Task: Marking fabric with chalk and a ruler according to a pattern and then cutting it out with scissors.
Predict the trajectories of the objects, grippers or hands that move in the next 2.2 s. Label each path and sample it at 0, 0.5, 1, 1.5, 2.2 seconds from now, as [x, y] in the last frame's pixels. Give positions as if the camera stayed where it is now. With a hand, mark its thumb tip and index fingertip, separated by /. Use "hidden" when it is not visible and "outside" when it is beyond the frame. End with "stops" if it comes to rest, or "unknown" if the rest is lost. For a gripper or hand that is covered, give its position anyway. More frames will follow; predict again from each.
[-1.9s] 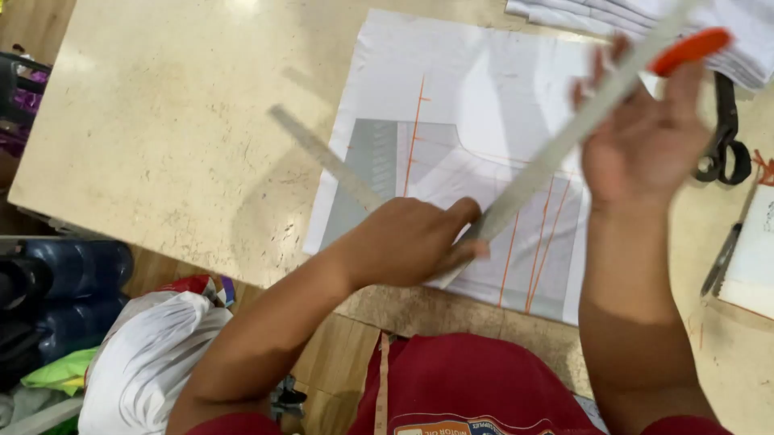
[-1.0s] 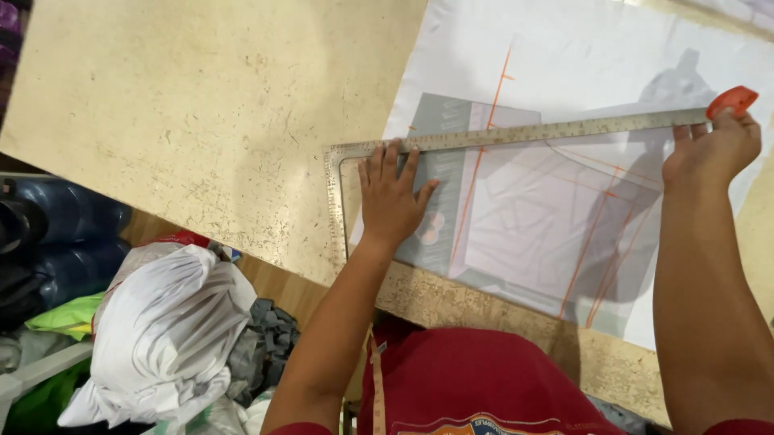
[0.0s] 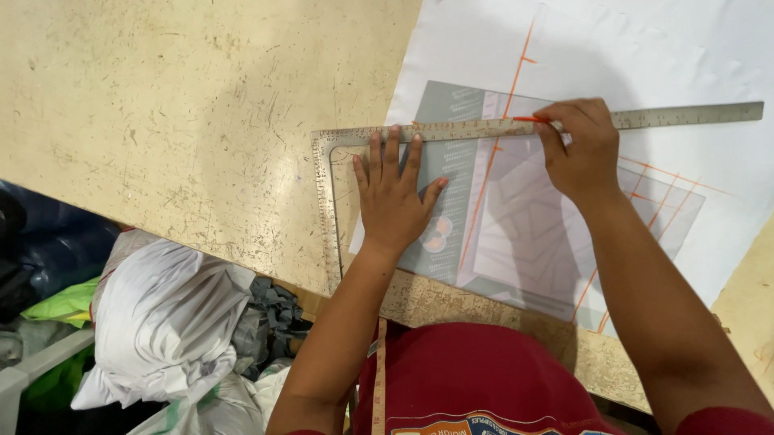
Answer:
metal L-square ruler: [496, 127] [486, 126] [492, 126] [518, 126] [547, 237]
orange tailor's chalk: [530, 118] [519, 112] [332, 114] outside [668, 303]
left hand: [445, 180]/[417, 136] [447, 179]/[417, 135] [426, 179]/[405, 136] [349, 149]/[366, 131] [379, 164]/[414, 160]
right hand: [538, 120]/[538, 115] [530, 111]/[522, 109] [338, 115]/[335, 110] outside [680, 309]/[657, 308]

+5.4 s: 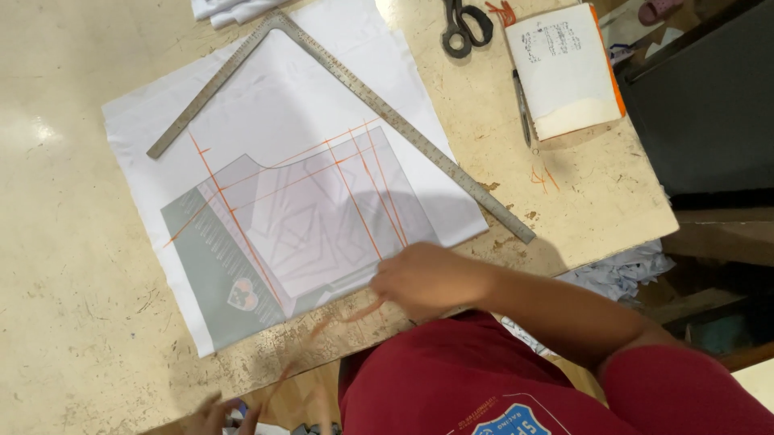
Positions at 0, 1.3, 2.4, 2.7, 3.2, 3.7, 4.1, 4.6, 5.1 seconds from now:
orange tailor's chalk: hidden hidden [229, 233] [219, 237] [209, 225] [178, 228] [181, 232] [200, 221] hidden
tan measuring tape: [327, 324] [344, 319] [284, 341] [295, 402] [281, 339] [288, 327] [291, 325] [295, 328] [298, 327]
left hand: [263, 391]/[238, 388] [331, 326]/[334, 321] [166, 249]/[171, 249] [187, 256]/[185, 253] [165, 248]/[172, 248] [175, 247]/[182, 248] [176, 247]/[183, 249] [177, 252]/[185, 253] [175, 253]/[182, 254]
right hand: [399, 299]/[396, 305] [335, 310]/[343, 311] [226, 237]/[223, 228] [218, 243]/[214, 234] [210, 232]/[208, 221] [179, 230]/[171, 229] [184, 234]/[175, 233] [205, 225]/[194, 222] [217, 249]/[195, 242]

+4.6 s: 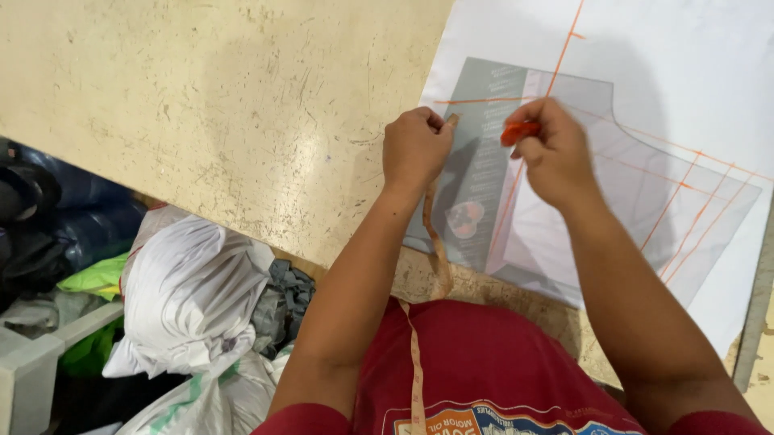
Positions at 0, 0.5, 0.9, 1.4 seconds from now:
tan measuring tape: [443, 263] [441, 267] [405, 241] [397, 275]
left hand: [449, 132]/[446, 135] [447, 132]/[442, 132] [404, 258]/[407, 260] [390, 294]/[390, 320]
right hand: [518, 139]/[512, 126] [476, 157]/[459, 128] [476, 150]/[457, 130] [466, 142]/[459, 123]

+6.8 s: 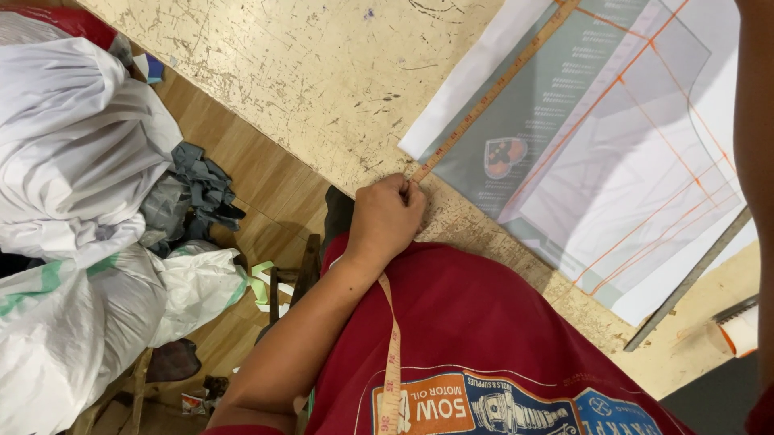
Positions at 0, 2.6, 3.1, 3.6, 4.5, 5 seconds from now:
metal L-square ruler: [695, 272] [695, 272] [695, 272] [716, 234] [761, 152] [704, 155]
tan measuring tape: [441, 151] hidden [453, 139] [446, 146] [219, 167] [355, 279]

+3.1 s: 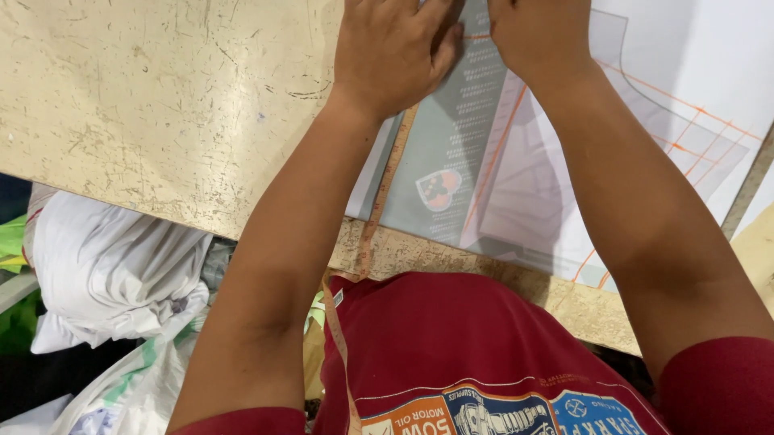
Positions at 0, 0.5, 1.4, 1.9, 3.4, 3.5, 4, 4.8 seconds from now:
metal L-square ruler: [752, 181] [762, 151] outside [696, 130] [633, 142] [632, 157] [621, 181] [631, 180]
orange tailor's chalk: hidden hidden hidden hidden [653, 110] [636, 42] outside hidden
tan measuring tape: [381, 199] [379, 205] [205, 272] [347, 334] [401, 340] stops
left hand: [454, 19]/[450, 3] [422, 17]/outside [235, 293]/[228, 271] [338, 318]/[320, 322] [585, 79]/outside [587, 82]/outside [575, 82]/outside [595, 88]/[560, 5]

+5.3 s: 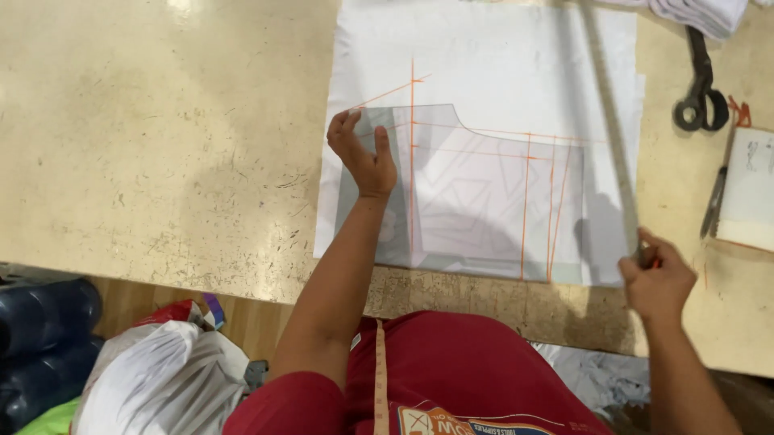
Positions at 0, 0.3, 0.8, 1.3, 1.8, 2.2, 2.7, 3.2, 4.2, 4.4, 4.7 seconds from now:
metal L-square ruler: [608, 103] [629, 32] [558, 35] stops
orange tailor's chalk: hidden hidden [457, 113] [447, 114] [452, 104] [451, 114] [449, 117] [437, 114] [419, 102] [413, 84] [441, 43]
left hand: [376, 128]/[359, 112] [406, 187]/[398, 176] [492, 174]/[478, 146] [500, 173]/[480, 137] [498, 172]/[479, 139] [498, 173]/[480, 140] [499, 174]/[481, 140] [497, 174]/[480, 141] [496, 174]/[480, 142] [496, 174]/[479, 142] [496, 172]/[477, 136]
right hand: [628, 262]/[643, 231] [645, 209]/[672, 187] [461, 120]/[455, 106] [453, 116]/[436, 109] [455, 112]/[449, 96] [452, 120]/[441, 104] [453, 123]/[440, 115] [440, 120]/[430, 112] [416, 103]/[414, 98] [410, 84]/[410, 75] [439, 38]/[450, 35]

